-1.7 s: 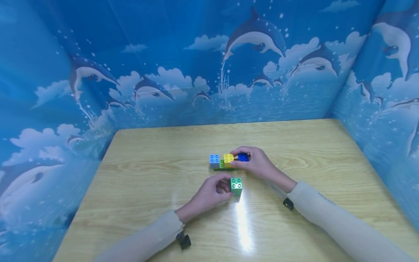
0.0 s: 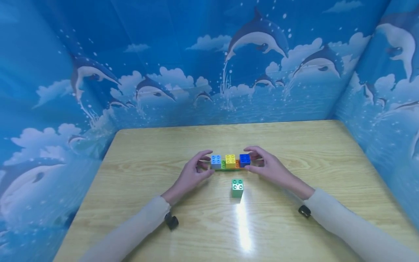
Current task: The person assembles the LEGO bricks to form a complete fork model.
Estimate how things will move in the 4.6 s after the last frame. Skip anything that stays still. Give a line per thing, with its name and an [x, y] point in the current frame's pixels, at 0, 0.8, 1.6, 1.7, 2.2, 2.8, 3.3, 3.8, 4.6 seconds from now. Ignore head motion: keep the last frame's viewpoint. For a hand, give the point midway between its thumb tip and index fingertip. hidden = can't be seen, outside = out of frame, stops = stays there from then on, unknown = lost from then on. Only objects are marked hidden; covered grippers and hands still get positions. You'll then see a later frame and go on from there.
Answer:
multicolored LEGO fork head: [230, 162] [230, 161] [233, 159] [233, 159] [234, 163] [238, 170] [239, 173] stops
left hand: [212, 161] [215, 161] [216, 159] [216, 159] [216, 163] [219, 169] [220, 172] stops
right hand: [245, 159] [245, 160] [250, 155] [251, 156] [252, 160] [258, 168] [258, 171] stops

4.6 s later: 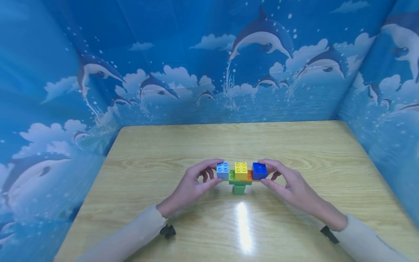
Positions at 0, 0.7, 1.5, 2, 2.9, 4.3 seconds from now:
right hand: [262, 172] [262, 176] [263, 178] [262, 177] [257, 169] [252, 170]

